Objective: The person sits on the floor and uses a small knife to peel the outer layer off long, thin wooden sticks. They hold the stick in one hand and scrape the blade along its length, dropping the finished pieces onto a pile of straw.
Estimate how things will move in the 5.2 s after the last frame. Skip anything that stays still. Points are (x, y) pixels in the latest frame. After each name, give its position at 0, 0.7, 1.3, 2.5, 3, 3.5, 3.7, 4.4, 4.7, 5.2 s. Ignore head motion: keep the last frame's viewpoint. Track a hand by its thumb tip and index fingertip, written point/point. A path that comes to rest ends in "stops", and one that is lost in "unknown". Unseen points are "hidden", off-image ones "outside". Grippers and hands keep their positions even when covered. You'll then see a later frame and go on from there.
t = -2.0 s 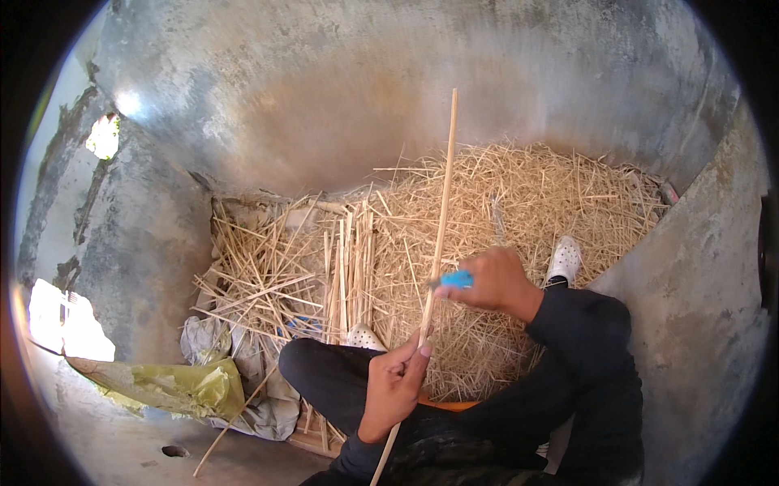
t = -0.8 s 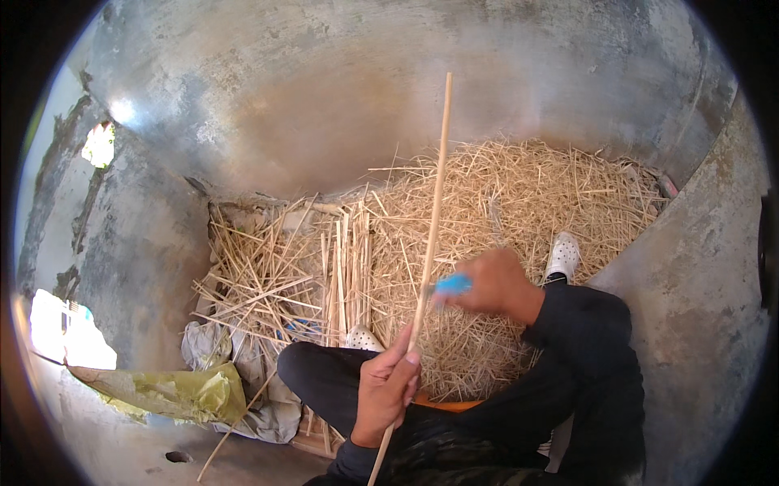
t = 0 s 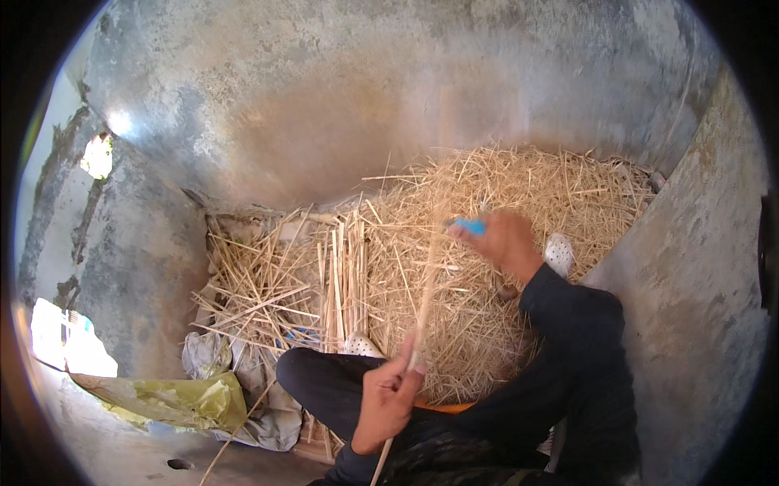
long thin bamboo strip: (430, 282) (437, 285) (458, 289) (414, 278) (428, 278) (437, 282) (450, 286) (430, 245) (418, 256) (422, 258)
small blue utility knife: (467, 226) (461, 250) (489, 208) (498, 187) (445, 285) (452, 270) (487, 188) (472, 230) (435, 291) (445, 264)
left hand: (425, 368)/(415, 333) (426, 360)/(422, 329) (443, 384)/(439, 349) (409, 356)/(404, 329) (423, 359)/(418, 328) (421, 374)/(417, 340) (424, 388)/(422, 357) (418, 346)/(407, 313) (412, 353)/(400, 320) (416, 363)/(407, 329)
right hand: (443, 253)/(484, 259) (440, 285)/(474, 274) (469, 226)/(497, 226) (479, 182)/(505, 206) (431, 303)/(463, 286) (439, 281)/(476, 274) (472, 193)/(506, 208) (460, 239)/(487, 241) (422, 302)/(461, 281) (427, 292)/(467, 269)

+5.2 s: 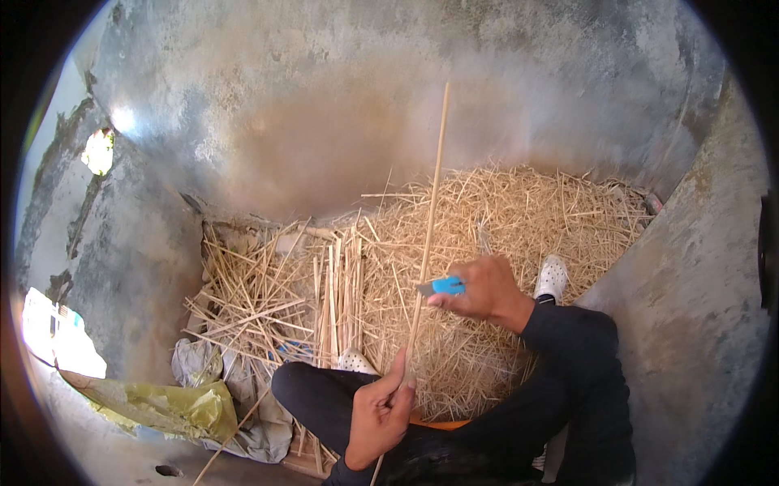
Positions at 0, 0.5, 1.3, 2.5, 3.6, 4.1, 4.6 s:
long thin bamboo strip: (422, 279) (443, 297) (431, 302) (430, 293) (474, 320) (409, 300) (413, 300)
small blue utility knife: (444, 286) (468, 240) (451, 281) (441, 313) hidden (430, 308) (435, 301)
left hand: (416, 381)/(406, 349) (423, 402)/(418, 377) (411, 394)/(410, 364) (420, 380)/(412, 353) (435, 414)/(431, 390) (404, 369)/(404, 344) (409, 368)/(408, 343)
right hand: (427, 313)/(465, 290) (451, 246)/(477, 257) (440, 292)/(471, 282) (429, 334)/(465, 312) (535, 141)/(548, 171) (418, 317)/(455, 303) (423, 321)/(464, 297)

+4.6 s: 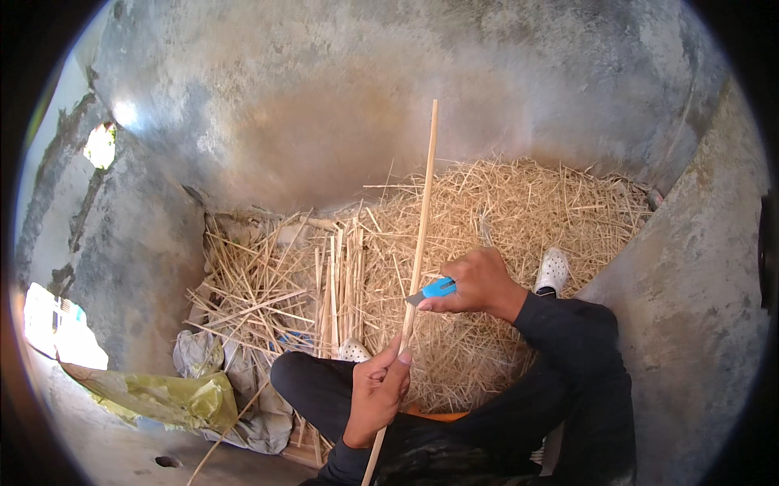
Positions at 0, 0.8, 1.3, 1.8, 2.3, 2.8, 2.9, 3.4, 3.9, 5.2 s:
long thin bamboo strip: (414, 288) (445, 293) (429, 277) (443, 295) (439, 286) (450, 291) (465, 291) (412, 291) (420, 297) (417, 299)
small blue utility knife: (436, 289) (474, 215) (440, 302) (476, 230) (453, 293) (495, 175) (514, 152) (489, 229) (433, 315) (516, 201)
left hand: (409, 356)/(408, 331) (424, 382)/(432, 359) (411, 372)/(410, 334) (418, 389)/(419, 351) (419, 387)/(421, 350) (425, 402)/(427, 363) (429, 404)/(433, 366) (399, 368)/(404, 341) (408, 375)/(417, 349) (405, 371)/(407, 346)
right hand: (424, 309)/(465, 287) (460, 219)/(491, 232) (431, 318)/(465, 295) (449, 259)/(475, 255) (445, 293)/(462, 286) (482, 178)/(511, 188) (495, 153)/(524, 172) (470, 232)/(497, 247) (420, 333)/(452, 313) (486, 215)/(507, 237)

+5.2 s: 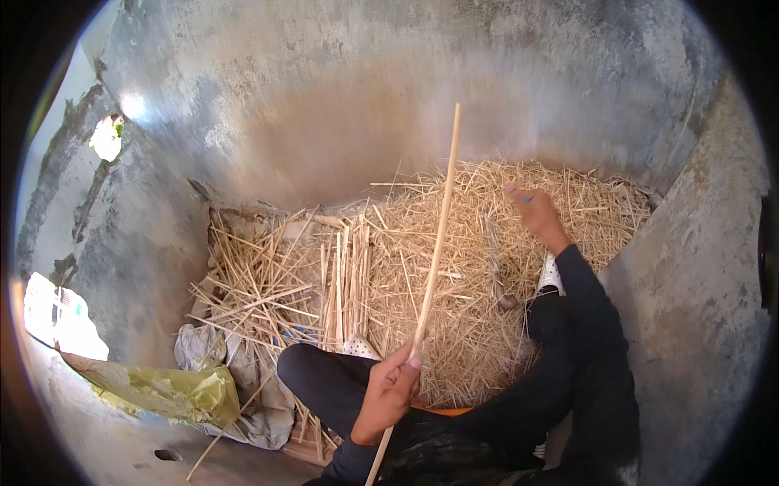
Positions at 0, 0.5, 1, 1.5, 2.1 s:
long thin bamboo strip: (431, 289) (433, 293) (440, 292) (472, 295) (433, 284)
small blue utility knife: (526, 199) (448, 296) (466, 239) (502, 169) (479, 247)
left hand: (418, 360)/(420, 336) (430, 358)/(428, 331) (434, 355)/(428, 325) (450, 390)/(447, 361) (421, 355)/(420, 328)
right hand: (497, 211)/(516, 234) (434, 314)/(466, 299) (450, 250)/(485, 248) (484, 167)/(514, 187) (464, 255)/(493, 265)

